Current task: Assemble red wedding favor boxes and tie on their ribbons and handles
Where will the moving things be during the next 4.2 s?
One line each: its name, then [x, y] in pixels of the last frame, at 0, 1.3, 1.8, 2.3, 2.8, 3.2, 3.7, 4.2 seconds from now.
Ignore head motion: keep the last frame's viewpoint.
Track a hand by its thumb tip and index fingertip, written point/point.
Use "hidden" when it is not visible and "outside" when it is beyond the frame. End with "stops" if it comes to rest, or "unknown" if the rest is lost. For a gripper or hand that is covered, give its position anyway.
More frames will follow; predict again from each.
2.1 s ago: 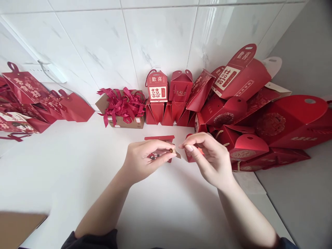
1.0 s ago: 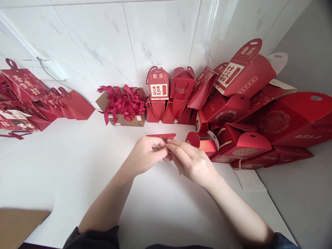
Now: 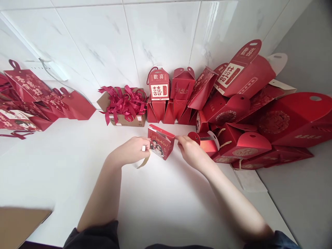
red favor box with cartoon couple: [161, 142] [162, 145] [169, 147] [170, 148] [168, 151] [171, 154] [173, 154] [169, 147]
gold handle strip: [145, 160] [180, 144] [176, 134] [180, 132] [179, 135] [184, 135] [184, 128] [170, 122]
left hand: [148, 152]/[145, 155] [172, 141]/[162, 125] [158, 144]/[161, 150] [167, 144]/[166, 144] [166, 139]/[168, 143] [169, 141]/[173, 146] [173, 141]/[164, 147] [162, 134]/[154, 143]
right hand: [182, 144]/[173, 139] [178, 142]/[177, 150] [180, 138]/[178, 143] [183, 135]/[178, 134] [180, 139]/[179, 142] [184, 130]/[181, 133] [185, 132]/[184, 133] [182, 172]/[165, 168]

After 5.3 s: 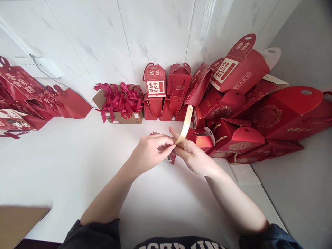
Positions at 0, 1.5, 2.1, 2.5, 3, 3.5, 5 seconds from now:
gold handle strip: [186, 126] [166, 119] [169, 121] [168, 121] [165, 123] [163, 118] [180, 118]
left hand: [174, 147]/[175, 149] [168, 139]/[170, 137] [170, 141]/[170, 139] [169, 138]/[169, 136] [170, 136]/[169, 134] [171, 137]/[169, 138] [160, 144]/[161, 141]
right hand: [172, 147]/[165, 130] [174, 143]/[174, 143] [177, 141]/[174, 142] [169, 146]/[171, 141] [177, 140]/[172, 138] [177, 140]/[174, 141] [179, 137]/[181, 137]

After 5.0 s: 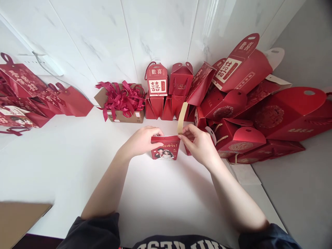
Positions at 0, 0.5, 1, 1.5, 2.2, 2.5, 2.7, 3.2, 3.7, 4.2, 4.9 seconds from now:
red favor box with cartoon couple: [165, 147] [166, 146] [165, 148] [165, 152] [168, 155] [169, 155] [170, 155] [170, 155] [169, 153] stops
gold handle strip: [182, 118] [182, 116] [168, 117] [171, 130] [173, 128] [173, 132] [173, 130] [173, 134] [173, 126] [179, 126] [181, 127]
left hand: [161, 142]/[162, 140] [163, 141]/[166, 137] [164, 137]/[166, 141] [164, 135]/[163, 140] [164, 137]/[165, 144] [165, 143]/[163, 147] [166, 143]/[164, 147] [168, 144]/[165, 147] [166, 141]/[163, 146] [163, 140]/[167, 143] [164, 143]/[164, 147]
right hand: [180, 136]/[182, 136] [177, 134]/[180, 135] [176, 135]/[175, 136] [169, 141]/[170, 140] [169, 141]/[170, 141] [169, 142]/[172, 143] [169, 144]/[173, 145] [170, 141]/[173, 143] [168, 145]/[169, 141] [170, 143]/[171, 143] [169, 143]/[169, 143]

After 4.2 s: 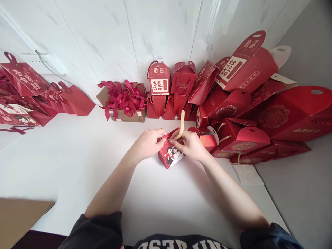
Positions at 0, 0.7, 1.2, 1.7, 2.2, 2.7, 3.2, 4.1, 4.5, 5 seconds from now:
red favor box with cartoon couple: [170, 151] [170, 151] [170, 151] [169, 150] [168, 149] [166, 147] [167, 147] [168, 152] [168, 152] [169, 165]
gold handle strip: [182, 125] [184, 126] [185, 127] [184, 129] [186, 144] [181, 154] [181, 155] [179, 155] [171, 130] [170, 137]
left hand: [165, 139]/[168, 142] [166, 142]/[166, 146] [168, 141]/[166, 147] [167, 143]/[165, 146] [165, 141]/[167, 143] [164, 139]/[167, 141] [165, 139]/[167, 141] [166, 142]/[166, 147] [171, 144]/[169, 144] [168, 156]/[165, 153]
right hand: [172, 142]/[173, 142] [171, 142]/[171, 142] [172, 141]/[173, 141] [169, 143]/[168, 143] [173, 141]/[172, 143] [171, 142]/[169, 141] [172, 141]/[171, 141] [175, 139]/[174, 139] [175, 140]/[173, 140] [177, 135]/[176, 139]

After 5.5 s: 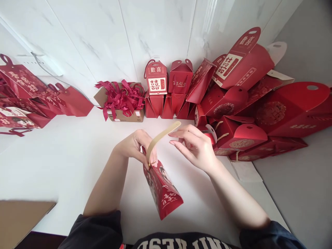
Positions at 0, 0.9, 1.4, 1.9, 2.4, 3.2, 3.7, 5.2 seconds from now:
red favor box with cartoon couple: [161, 187] [165, 179] [164, 177] [164, 173] [164, 157] [163, 157] [164, 158] [164, 161]
gold handle strip: [160, 136] [159, 147] [163, 147] [162, 148] [164, 144] [167, 145] [166, 144] [166, 148]
left hand: [147, 173]/[151, 166] [157, 168]/[159, 161] [159, 168]/[161, 159] [161, 164]/[159, 156] [164, 152]/[157, 149] [163, 152]/[160, 149] [164, 152]/[160, 148] [163, 151]/[165, 150]
right hand: [175, 143]/[171, 138] [168, 147]/[166, 150] [171, 147]/[171, 148] [170, 149]/[170, 151] [171, 143]/[170, 146] [172, 146]/[168, 149] [168, 146]/[169, 146] [168, 150]/[168, 149]

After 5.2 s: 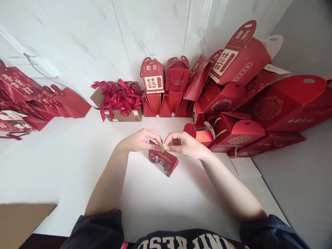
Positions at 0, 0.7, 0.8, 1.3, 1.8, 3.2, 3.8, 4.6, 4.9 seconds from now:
red favor box with cartoon couple: [163, 160] [163, 159] [163, 159] [162, 161] [163, 154] [163, 147] stops
gold handle strip: [164, 147] [168, 141] [168, 143] [167, 145] [166, 133] [169, 141] [170, 142] stops
left hand: [161, 150]/[163, 149] [161, 146]/[163, 146] [161, 147]/[164, 146] [160, 157]/[162, 152] [164, 144]/[162, 144] [161, 141]/[160, 142] [160, 140]/[161, 142] [161, 137]/[162, 140] [160, 138]/[165, 137]
right hand: [166, 149]/[166, 148] [169, 144]/[168, 145] [171, 144]/[168, 144] [171, 142]/[168, 141] [171, 137]/[170, 130] [166, 141]/[163, 142] [166, 142]/[162, 143] [169, 140]/[166, 141] [169, 142]/[167, 142]

